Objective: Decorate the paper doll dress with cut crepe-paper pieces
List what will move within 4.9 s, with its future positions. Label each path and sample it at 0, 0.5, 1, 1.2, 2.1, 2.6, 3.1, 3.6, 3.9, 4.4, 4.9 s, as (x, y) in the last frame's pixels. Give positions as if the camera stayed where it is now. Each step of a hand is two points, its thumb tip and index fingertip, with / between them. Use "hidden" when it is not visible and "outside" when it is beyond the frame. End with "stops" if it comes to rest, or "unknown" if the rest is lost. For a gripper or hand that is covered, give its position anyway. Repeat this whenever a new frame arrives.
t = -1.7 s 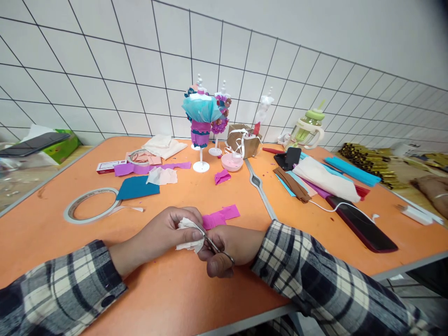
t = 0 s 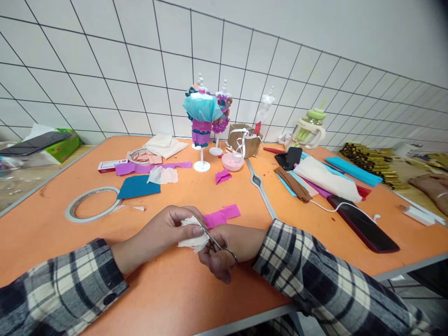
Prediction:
white crepe-paper piece: (194, 234) (194, 241) (195, 244) (195, 244) (195, 246) (195, 248) (196, 247) (195, 249) (197, 227) (193, 240) (193, 245)
small metal scissors: (214, 242) (213, 246) (213, 246) (212, 246) (211, 247) (211, 247) (212, 247) (210, 246) (214, 231) (210, 238) (209, 240)
left hand: (204, 231)/(203, 236) (207, 239)/(203, 247) (208, 242)/(203, 249) (207, 243)/(203, 249) (208, 246)/(205, 250) (208, 246)/(206, 250) (207, 248)/(204, 253) (207, 247)/(204, 252) (202, 239)/(212, 221) (203, 228)/(202, 236) (205, 231)/(203, 239)
right hand: (208, 273)/(214, 271) (205, 281)/(215, 276) (200, 284)/(212, 278) (199, 283)/(211, 278) (201, 283)/(207, 284) (200, 282)/(207, 285) (205, 274)/(209, 286) (202, 275)/(212, 282) (207, 246)/(210, 265) (207, 263)/(204, 270) (197, 265)/(200, 279)

